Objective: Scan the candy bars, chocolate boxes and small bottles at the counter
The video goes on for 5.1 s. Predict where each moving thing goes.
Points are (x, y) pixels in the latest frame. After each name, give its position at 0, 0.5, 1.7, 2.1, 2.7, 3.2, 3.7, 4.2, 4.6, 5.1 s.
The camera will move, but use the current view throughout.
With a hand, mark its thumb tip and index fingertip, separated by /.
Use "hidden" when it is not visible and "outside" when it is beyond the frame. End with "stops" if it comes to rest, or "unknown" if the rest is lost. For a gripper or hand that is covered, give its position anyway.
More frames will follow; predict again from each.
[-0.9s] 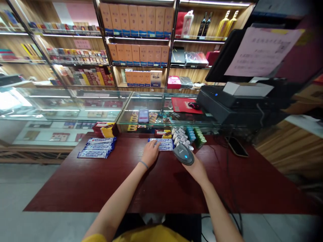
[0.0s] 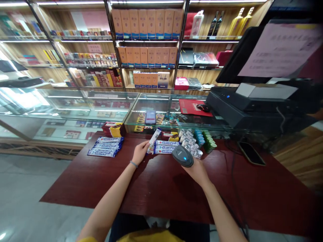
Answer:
gray handheld barcode scanner: (183, 157) (166, 150) (152, 149) (145, 152) (159, 151) (185, 153) (195, 157) (190, 154) (171, 150) (170, 151)
blue and white candy bar: (153, 140) (144, 139) (108, 141) (109, 141) hidden hidden hidden hidden hidden hidden
blue and white candy bar: hidden hidden hidden hidden hidden (166, 149) (169, 148) (158, 139) (145, 144) (146, 144)
left hand: (150, 143)/(152, 141) (141, 143)/(143, 143) (103, 146)/(107, 143) (103, 146)/(108, 143) (122, 144)/(124, 138) (156, 146)/(159, 142) (167, 146)/(169, 143) (154, 142)/(156, 140) (145, 144)/(146, 144) (145, 144)/(146, 144)
right hand: (182, 162)/(181, 153) (167, 158)/(166, 147) (152, 156)/(151, 148) (146, 158)/(145, 147) (160, 158)/(159, 148) (184, 162)/(185, 150) (194, 165)/(194, 154) (188, 161)/(190, 150) (172, 158)/(172, 148) (170, 159)/(170, 149)

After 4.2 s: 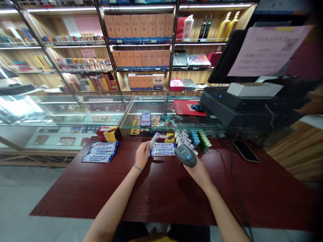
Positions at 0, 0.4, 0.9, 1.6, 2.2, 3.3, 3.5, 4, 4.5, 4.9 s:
gray handheld barcode scanner: (186, 155) (167, 152) (166, 153) (151, 153) (142, 156) (176, 160) (184, 161) (189, 161) (174, 158) (172, 158)
blue and white candy bar: (153, 141) (141, 147) (141, 147) (115, 145) (102, 151) hidden hidden hidden hidden hidden
blue and white candy bar: hidden hidden hidden hidden (162, 154) (162, 154) (162, 154) (165, 150) (146, 149) (146, 149)
left hand: (150, 145)/(152, 143) (140, 148)/(142, 147) (140, 148)/(142, 147) (113, 149)/(114, 144) (97, 156)/(101, 152) (147, 152)/(150, 147) (158, 154)/(161, 149) (164, 153)/(164, 153) (146, 147)/(149, 149) (146, 147)/(149, 150)
right hand: (184, 163)/(185, 151) (168, 160)/(168, 150) (166, 161)/(166, 151) (151, 160)/(151, 153) (143, 162)/(143, 154) (177, 168)/(177, 155) (184, 170)/(184, 158) (189, 170)/(189, 159) (175, 166)/(175, 155) (172, 166)/(172, 156)

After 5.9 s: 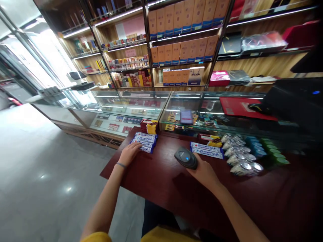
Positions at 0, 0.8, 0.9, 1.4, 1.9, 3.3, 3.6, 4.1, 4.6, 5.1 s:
gray handheld barcode scanner: (186, 158) (178, 159) (178, 159) (199, 160) (237, 171) (215, 167) (214, 166) (206, 161) (186, 159) (174, 159)
blue and white candy bar: (208, 153) (208, 153) (208, 153) (208, 153) (208, 153) (181, 147) (182, 148) (171, 138) (142, 150) (138, 152)
left hand: (139, 150)/(143, 145) (138, 152)/(141, 147) (138, 152)/(141, 147) (160, 148)/(162, 141) (200, 154)/(204, 147) (181, 146)/(182, 148) (181, 146)/(183, 148) (173, 138)/(170, 135) (138, 152)/(143, 147) (135, 154)/(139, 149)
right hand: (187, 166)/(188, 157) (180, 167)/(180, 156) (180, 167)/(180, 156) (200, 169)/(200, 157) (238, 181)/(240, 167) (217, 177)/(218, 164) (215, 176)/(217, 168) (207, 170)/(207, 158) (187, 167)/(188, 157) (176, 166)/(176, 158)

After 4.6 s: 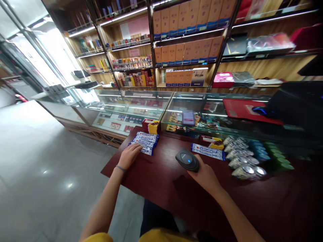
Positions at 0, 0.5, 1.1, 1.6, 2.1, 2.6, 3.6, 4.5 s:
gray handheld barcode scanner: (187, 160) (175, 159) (181, 158) (207, 160) (240, 171) (241, 172) (215, 164) (191, 156)
blue and white candy bar: (208, 152) (208, 152) (208, 152) (208, 152) (208, 152) (207, 152) (184, 145) (155, 136)
left hand: (139, 151)/(144, 147) (136, 153)/(140, 148) (140, 154)/(145, 147) (177, 150)/(181, 143) (204, 154)/(209, 149) (205, 154)/(209, 153) (185, 148)/(185, 147) (151, 140)/(154, 134)
right hand: (188, 168)/(189, 158) (177, 167)/(177, 158) (183, 167)/(182, 155) (208, 170)/(208, 157) (239, 181)/(242, 169) (241, 182)/(243, 169) (215, 174)/(215, 163) (192, 165)/(193, 155)

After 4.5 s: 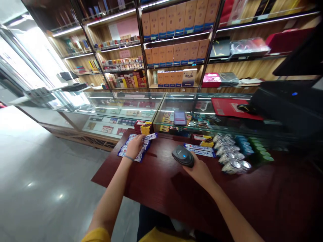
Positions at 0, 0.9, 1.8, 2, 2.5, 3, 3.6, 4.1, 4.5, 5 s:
gray handheld barcode scanner: (183, 155) (171, 155) (219, 164) (229, 167) (230, 167) (217, 163) (213, 162) (189, 155) (171, 154) (169, 155)
blue and white candy bar: (201, 153) (201, 153) (201, 153) (201, 153) (201, 152) (185, 147) (184, 146) (156, 137) (138, 142) (138, 143)
left hand: (144, 142)/(146, 136) (135, 141)/(141, 136) (190, 151)/(193, 145) (196, 154)/(200, 149) (193, 152)/(195, 153) (183, 148)/(184, 149) (183, 147)/(182, 148) (155, 143)/(155, 137) (131, 145)/(136, 141) (132, 145)/(137, 141)
right hand: (184, 164)/(184, 154) (172, 163)/(172, 153) (219, 174)/(220, 162) (229, 178)/(231, 165) (230, 178)/(232, 166) (217, 173)/(219, 159) (214, 171)/(214, 161) (190, 164)/(191, 154) (173, 162)/(174, 153) (170, 163)/(171, 153)

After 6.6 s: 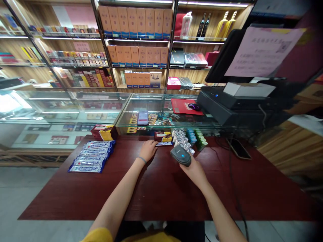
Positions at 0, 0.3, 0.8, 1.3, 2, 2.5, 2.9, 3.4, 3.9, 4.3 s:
gray handheld barcode scanner: (181, 155) (179, 155) (168, 156) (167, 155) (143, 156) (131, 159) (131, 159) (150, 154) (179, 152) (187, 152)
blue and white candy bar: (163, 144) (160, 147) (144, 147) (143, 147) (105, 149) (95, 153) (95, 153) hidden hidden hidden
left hand: (157, 148)/(159, 144) (154, 149)/(156, 149) (141, 149)/(143, 151) (141, 149)/(143, 150) (96, 155)/(100, 149) (82, 161)/(92, 154) (82, 162)/(92, 153) (110, 149)/(115, 142) (150, 146)/(155, 139) (162, 144)/(166, 136)
right hand: (180, 163)/(182, 153) (179, 164)/(181, 152) (168, 164)/(169, 152) (167, 163)/(167, 154) (143, 164)/(145, 157) (131, 168)/(133, 156) (132, 167)/(133, 156) (151, 162)/(152, 155) (179, 161)/(181, 149) (185, 159)/(188, 152)

